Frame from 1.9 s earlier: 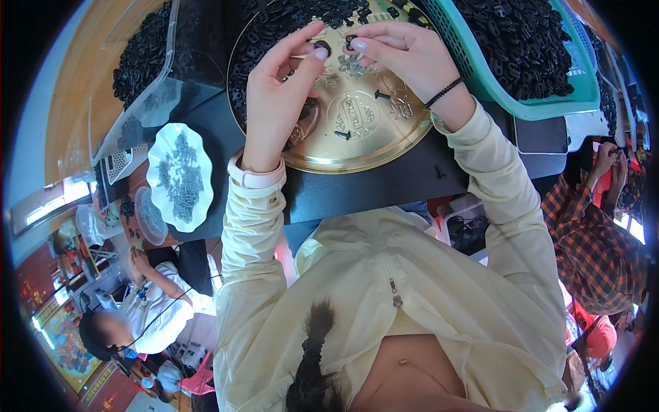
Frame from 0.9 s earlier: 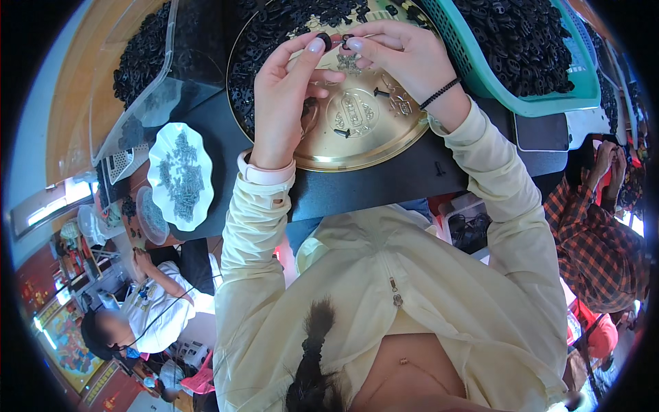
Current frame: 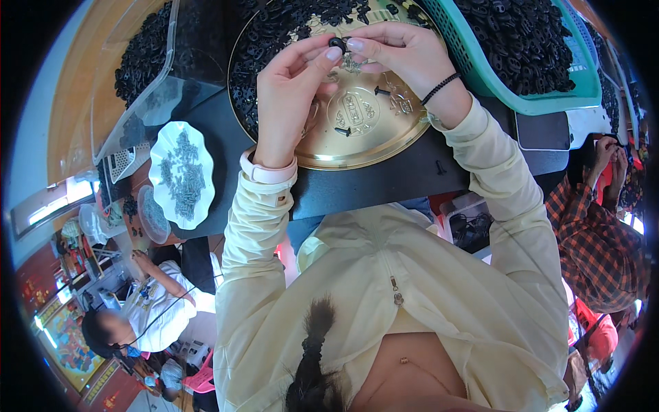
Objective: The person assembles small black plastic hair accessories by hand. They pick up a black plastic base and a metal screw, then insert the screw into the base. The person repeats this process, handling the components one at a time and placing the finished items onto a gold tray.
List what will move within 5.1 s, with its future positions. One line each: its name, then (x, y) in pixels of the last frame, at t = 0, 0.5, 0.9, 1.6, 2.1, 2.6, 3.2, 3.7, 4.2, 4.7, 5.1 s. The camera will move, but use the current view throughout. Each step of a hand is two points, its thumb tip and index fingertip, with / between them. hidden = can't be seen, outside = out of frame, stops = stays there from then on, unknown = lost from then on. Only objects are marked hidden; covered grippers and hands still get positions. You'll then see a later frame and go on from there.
black oval plastic shell: (336, 44) (338, 54) (341, 28) hidden hidden hidden hidden hidden hidden hidden hidden
small black plastic insert: hidden hidden hidden (319, 44) (320, 45) (320, 45) (333, 47) (336, 62) (326, 76) (326, 76) (329, 80)
left hand: (333, 53)/(330, 36) (326, 59)/(334, 41) (322, 33)/(321, 19) (328, 65)/(324, 60) (325, 52)/(322, 50) (318, 55)/(313, 42) (325, 52)/(323, 47) (332, 47)/(338, 59) (327, 46)/(324, 63) (324, 46)/(315, 66) (327, 46)/(314, 71)
right hand: (353, 44)/(345, 35) (347, 56)/(319, 31) (349, 36)/(333, 5) (358, 43)/(347, 33) (350, 58)/(346, 52) (357, 50)/(354, 48) (360, 47)/(354, 35) (351, 59)/(346, 49) (344, 71)/(339, 60) (346, 72)/(338, 61) (340, 78)/(341, 69)

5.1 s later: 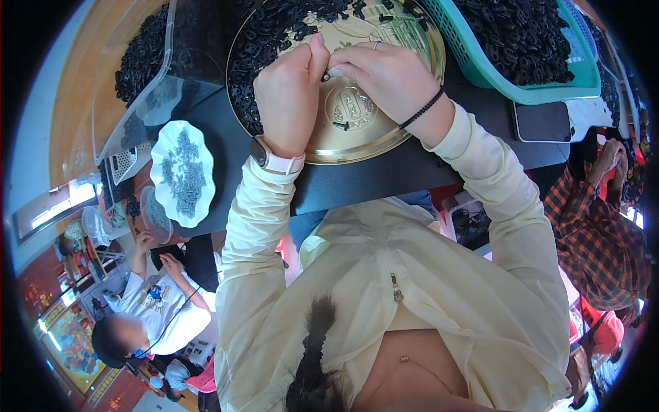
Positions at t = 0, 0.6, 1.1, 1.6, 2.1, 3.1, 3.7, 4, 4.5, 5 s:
small black plastic insert: (325, 76) (314, 65) (355, 28) (351, 31) (350, 34) (344, 41) (344, 42) (344, 42) (341, 46) hidden
black oval plastic shell: hidden hidden hidden hidden (256, 37) (322, 40) (323, 41) (322, 42) (330, 46) (331, 55)
left hand: (322, 42)/(311, 68) (301, 33)/(316, 59) (258, 54)/(253, 47) (257, 52)/(250, 47) (246, 41)/(259, 37) (314, 46)/(323, 43) (311, 50)/(323, 43) (316, 51)/(322, 43) (319, 51)/(330, 48) (316, 58)/(333, 59)
right hand: (336, 73)/(337, 65) (325, 68)/(326, 54) (360, 31)/(349, 15) (358, 36)/(346, 21) (355, 39)/(345, 27) (351, 46)/(344, 34) (352, 46)/(348, 33) (351, 48)/(347, 35) (348, 51)/(342, 39) (341, 60)/(316, 43)

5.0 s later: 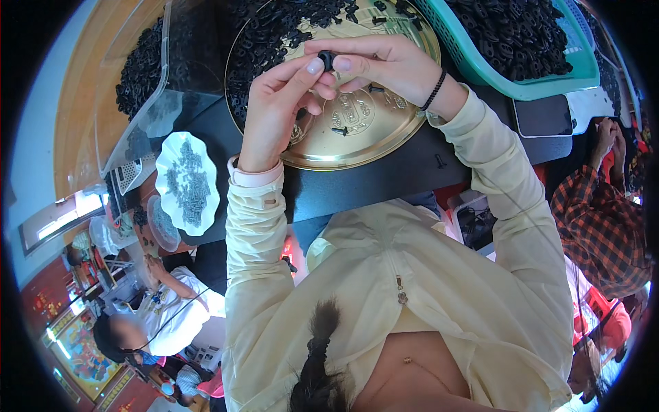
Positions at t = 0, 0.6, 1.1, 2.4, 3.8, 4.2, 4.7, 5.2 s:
small black plastic insert: hidden hidden hidden (325, 59) (333, 36) (333, 38) (330, 42) (329, 50)
left hand: (311, 65)/(328, 65) (288, 59)/(285, 43) (319, 77)/(311, 71) (317, 69)/(301, 68) (298, 48)/(307, 43) (298, 49)/(309, 42) (306, 51)/(309, 33) (310, 54)/(312, 40)
right hand: (336, 65)/(310, 49) outside (350, 21)/(338, 16) (331, 63)/(331, 54) (342, 44)/(329, 28) (340, 45)/(329, 28) (338, 48)/(327, 30) (338, 55)/(336, 38)

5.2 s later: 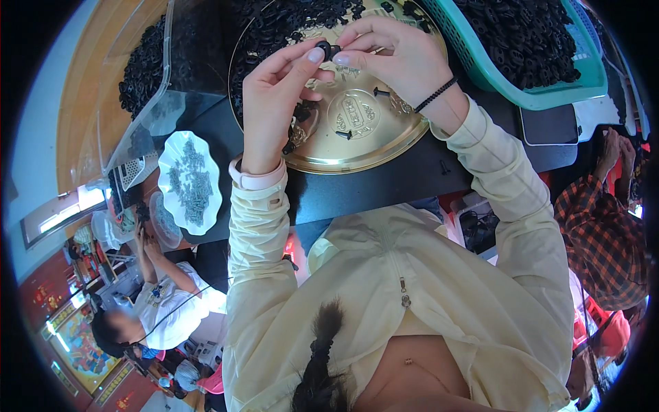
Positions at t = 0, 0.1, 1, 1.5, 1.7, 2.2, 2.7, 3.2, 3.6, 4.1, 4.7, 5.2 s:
black oval plastic shell: (323, 50) (322, 51) (325, 56) (331, 63) (323, 49) (317, 56) hidden hidden hidden hidden hidden hidden
small black plastic insert: hidden hidden hidden hidden hidden hidden hidden hidden hidden (358, 23) (341, 52) (341, 64)
left hand: (315, 56)/(318, 41) (316, 57)/(317, 41) (315, 60)/(321, 44) (317, 71)/(329, 57) (305, 59)/(315, 35) (305, 70)/(328, 43) (264, 49)/(280, 36) (299, 48)/(291, 42) (333, 38)/(331, 25) (343, 80)/(335, 74) (332, 63)/(306, 49) (331, 69)/(310, 60)
right hand: (344, 57)/(342, 40) (343, 59)/(341, 41) (340, 58)/(327, 32) (338, 74)/(312, 48) (329, 66)/(308, 36) (320, 73)/(306, 37) outside (351, 13)/(337, 14) (346, 21)/(333, 22) (359, 17)/(349, 16) (348, 48)/(351, 32) (341, 63)/(347, 48)

